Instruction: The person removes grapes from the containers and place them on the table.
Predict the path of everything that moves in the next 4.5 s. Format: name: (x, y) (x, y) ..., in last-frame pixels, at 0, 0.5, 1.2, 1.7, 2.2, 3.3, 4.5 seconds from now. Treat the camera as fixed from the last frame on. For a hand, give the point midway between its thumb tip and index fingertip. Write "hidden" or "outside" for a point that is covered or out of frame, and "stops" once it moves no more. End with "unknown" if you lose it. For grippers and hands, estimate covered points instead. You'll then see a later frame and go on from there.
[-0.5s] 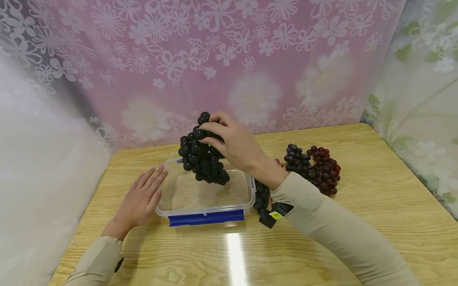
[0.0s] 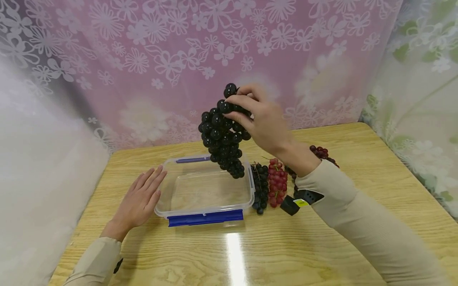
large bunch of black grapes: (224, 133) (272, 110) (343, 108) (364, 131) (386, 156) (345, 158) hidden
right hand: (231, 109) (289, 81) (372, 81) unknown

